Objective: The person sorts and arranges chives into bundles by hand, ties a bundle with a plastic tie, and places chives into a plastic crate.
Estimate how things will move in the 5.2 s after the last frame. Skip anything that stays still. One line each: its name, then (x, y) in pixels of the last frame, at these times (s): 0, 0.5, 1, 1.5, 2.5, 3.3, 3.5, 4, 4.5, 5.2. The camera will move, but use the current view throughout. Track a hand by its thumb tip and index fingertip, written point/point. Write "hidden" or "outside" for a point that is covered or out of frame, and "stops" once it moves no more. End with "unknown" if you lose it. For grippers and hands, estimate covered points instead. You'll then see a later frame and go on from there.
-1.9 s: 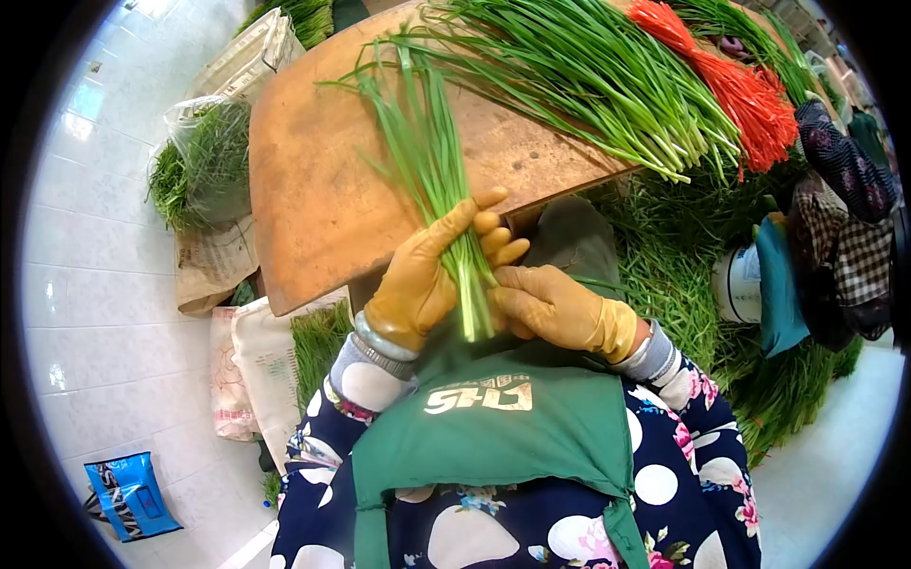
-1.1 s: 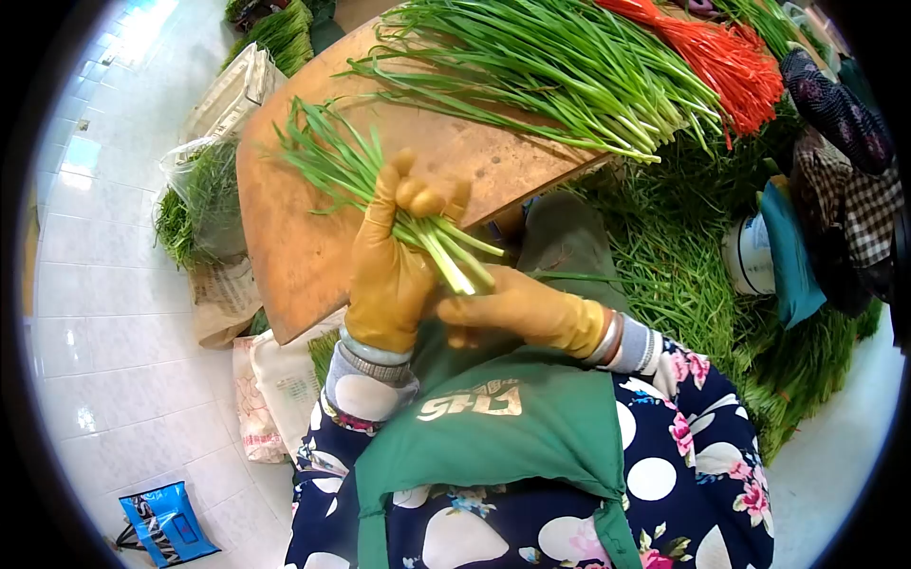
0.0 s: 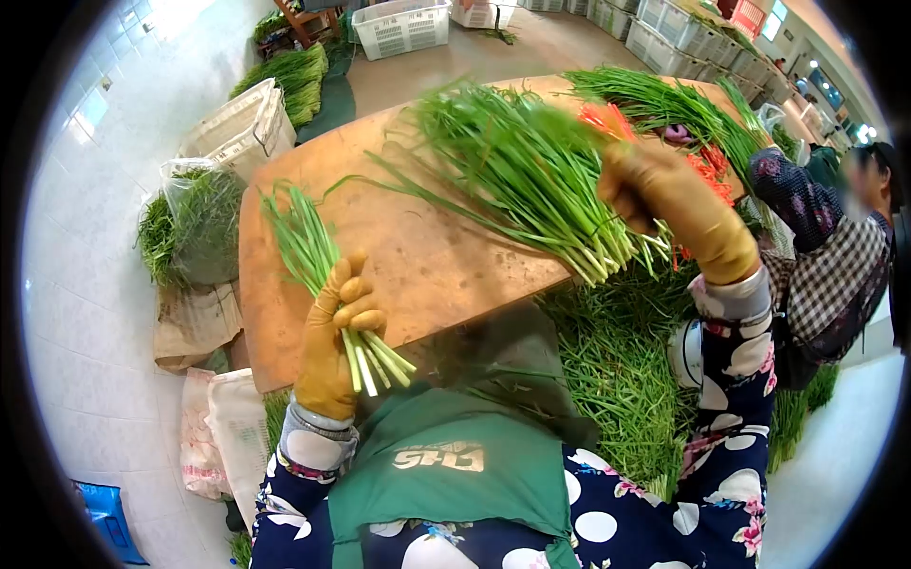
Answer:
thick bunch of green chives: (330, 284) (420, 305) (368, 298) (354, 302) (475, 200) (426, 263) (456, 257) (430, 260) (445, 254) (438, 271)
left hand: (334, 265)/(357, 253) (457, 331)/(490, 319) (378, 301)/(415, 291) (366, 307)/(398, 296) (500, 212)/(507, 207) (466, 282)/(485, 272) (504, 282)/(513, 274) (458, 265)/(481, 254) (480, 274)/(496, 267) (456, 299)/(482, 287)
right hand: (610, 149)/(609, 191) (487, 389)/(495, 419) (567, 394)/(572, 417) (527, 219)/(525, 218) (668, 433)/(644, 428) (564, 288)/(581, 287) (523, 354)/(538, 348) (602, 406)/(614, 408) (577, 268)/(594, 283) (621, 339)/(632, 336)

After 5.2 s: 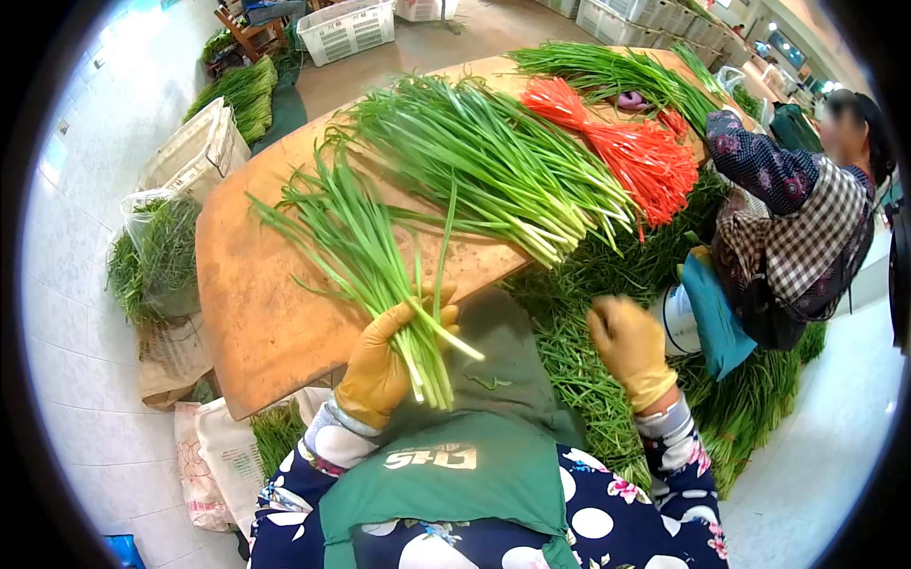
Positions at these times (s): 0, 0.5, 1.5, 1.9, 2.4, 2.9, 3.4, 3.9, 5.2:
thick bunch of green chives: (382, 277) (297, 288) (383, 285) (349, 288) (319, 292) (371, 280) (254, 275) (356, 292) (389, 292)
left hand: (404, 304)/(429, 288) (323, 296)/(340, 263) (430, 310)/(440, 301) (391, 302)/(401, 288) (315, 312)/(361, 250) (413, 303)/(430, 298) (253, 275)/(279, 239) (405, 309)/(423, 300) (457, 315)/(452, 304)
right hand: (590, 323)/(601, 318) (544, 184)/(526, 216) (448, 334)/(452, 338) (539, 362)/(544, 370) (543, 298)/(560, 284) (472, 352)/(496, 353) (529, 282)/(536, 273) (504, 283)/(494, 307) (501, 325)/(511, 324)

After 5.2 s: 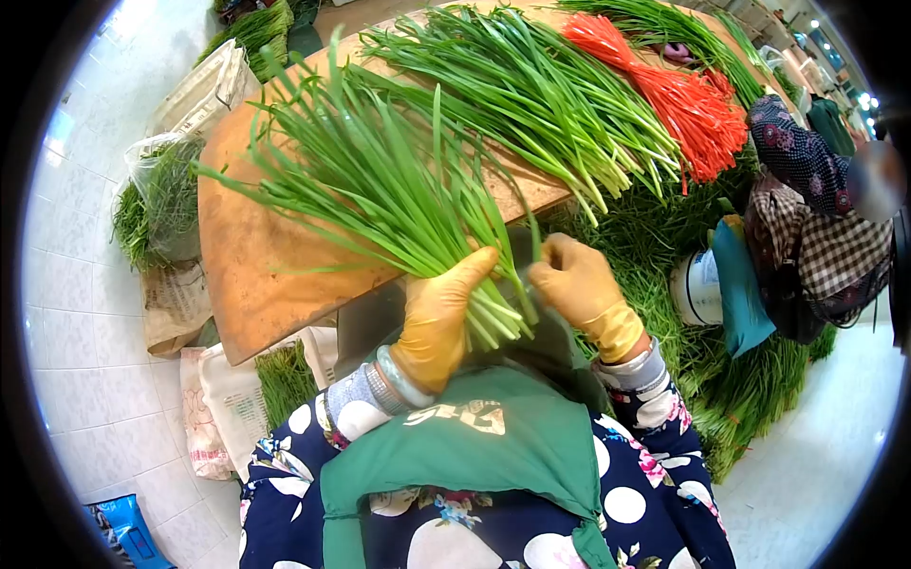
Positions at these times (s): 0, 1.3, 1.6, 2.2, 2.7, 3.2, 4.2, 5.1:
thick bunch of green chives: (406, 220) (440, 216) (425, 221) (253, 188) (418, 213) (376, 218) (377, 219) (207, 75)
left hand: (484, 251)/(479, 239) (506, 261)/(519, 241) (489, 265)/(500, 253) (251, 199)/(315, 137) (468, 248)/(494, 240) (431, 252)/(449, 235) (442, 279)/(457, 259) (299, 219)/(310, 169)
right hand: (532, 267)/(542, 268) (528, 266)/(541, 277) (597, 307)/(605, 318) (583, 191)/(595, 195) (496, 323)/(522, 327) (563, 215)/(588, 222) (569, 298)/(582, 262) (153, 174)/(163, 123)

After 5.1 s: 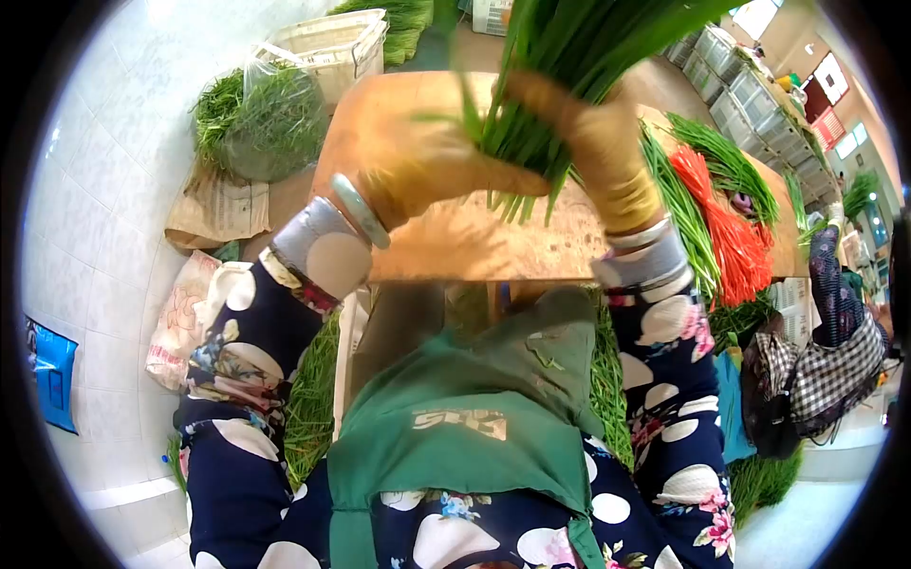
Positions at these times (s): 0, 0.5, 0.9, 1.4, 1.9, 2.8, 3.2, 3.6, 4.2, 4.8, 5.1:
thick bunch of green chives: (562, 71) (517, 92) (538, 100) (534, 212) (585, 200) (706, 188) (738, 147) (383, 81) (220, 192) (315, 150) (384, 146)
red plastic tie: hidden hidden hidden hidden hidden (698, 311) (786, 337) (463, 201) (425, 195) (439, 212) (448, 209)
left hand: (538, 195)/(548, 170) (514, 224)/(530, 192) (491, 187)/(517, 180) (527, 224)/(543, 208) (526, 165)/(558, 165) (707, 195)/(706, 197) (741, 134)/(744, 140) (364, 92)/(390, 93) (255, 197)/(278, 191) (351, 151)/(370, 160) (418, 144)/(426, 166)
right hand: (509, 91)/(513, 64) (472, 155)/(489, 118) (490, 95)/(479, 90) (540, 292)/(513, 278) (636, 354)/(627, 355) (745, 354)/(739, 353) (784, 401)/(780, 405) (498, 254)/(511, 267) (409, 178)/(407, 172) (437, 201)/(434, 197) (440, 189)/(432, 184)

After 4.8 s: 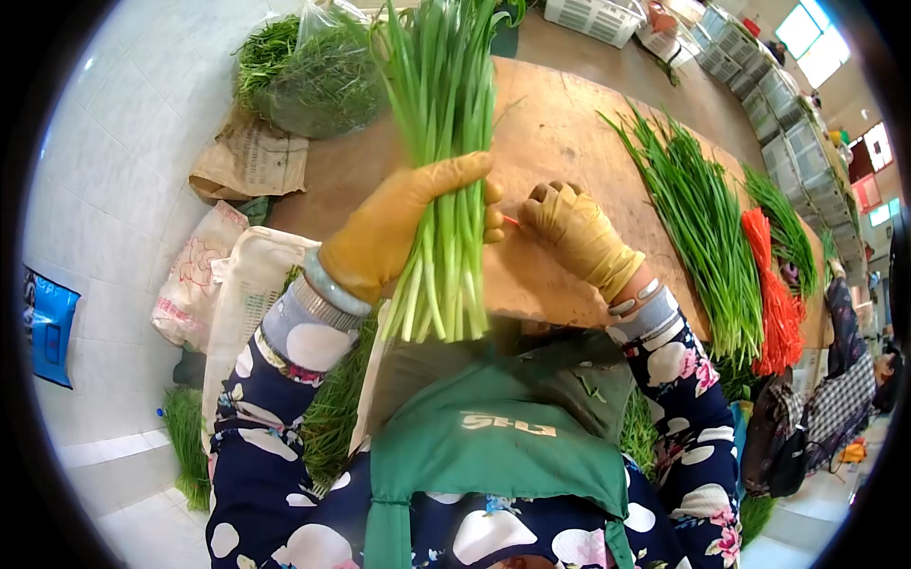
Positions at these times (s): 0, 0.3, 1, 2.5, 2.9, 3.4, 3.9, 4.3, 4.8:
thick bunch of green chives: (448, 164) (517, 167) (498, 187) (485, 189) (486, 186) (514, 177) (539, 177) (535, 180) (504, 186)
red plastic tie: (510, 219) (519, 218) (540, 216) (531, 217) stops
left hand: (473, 162)/(490, 177) (542, 166)/(541, 190) (519, 183)/(469, 166) (412, 327)/(408, 278) (412, 282)/(413, 260) (445, 300)/(446, 290) (484, 213)/(486, 182) (498, 177)/(498, 159) (442, 173)/(456, 161)
right hand: (534, 225)/(532, 220) (540, 213)/(531, 204) (536, 223)/(530, 207) (499, 298)/(475, 263) (473, 309)/(450, 279) (476, 314)/(465, 273) (468, 308)/(467, 281) (475, 316)/(473, 298) (473, 256)/(474, 253)

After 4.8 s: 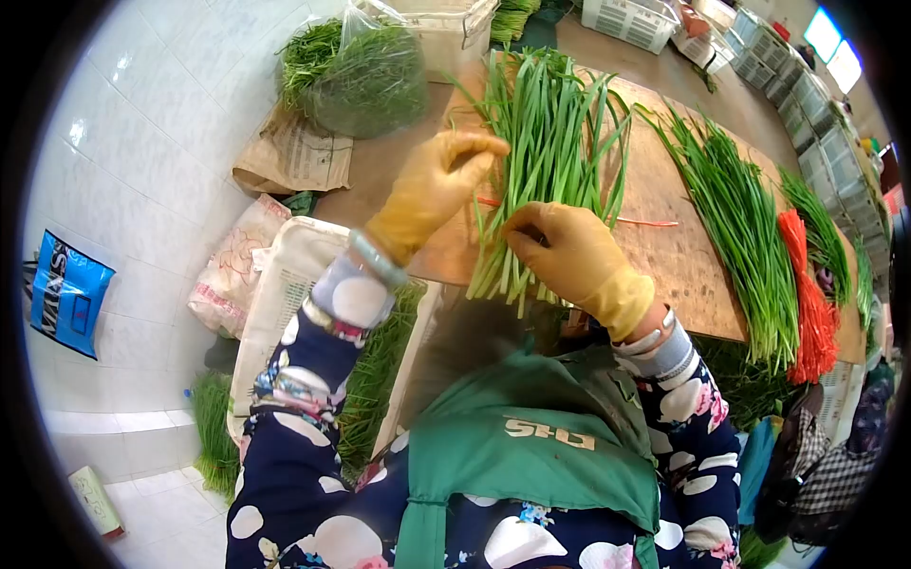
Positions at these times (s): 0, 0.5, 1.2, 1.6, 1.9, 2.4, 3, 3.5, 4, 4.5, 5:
thick bunch of green chives: (544, 171) (542, 165) (569, 165) (568, 175) stops
thin bunch of green chives: hidden hidden hidden (765, 254) (764, 279) (725, 310) (695, 308) (714, 319) (706, 335) (695, 317) (709, 314)
left hand: (484, 158)/(497, 147) (440, 256)/(446, 245) (605, 224)/(637, 210) (588, 215)/(605, 196) (587, 205)/(621, 182) (720, 347)/(710, 358) (703, 309)/(709, 320) (706, 350)/(704, 362) (707, 379)/(699, 380) (697, 354)/(690, 365) (703, 380)/(705, 368)
right hand: (513, 236)/(514, 235) (483, 218)/(499, 229) (560, 248)/(568, 251) (769, 323)/(782, 322) (761, 356)/(765, 352) (709, 390)/(720, 388) (729, 415)/(737, 404) (711, 386)/(688, 397) (703, 406)/(701, 414) (704, 437)/(714, 428) (712, 395)/(701, 399)

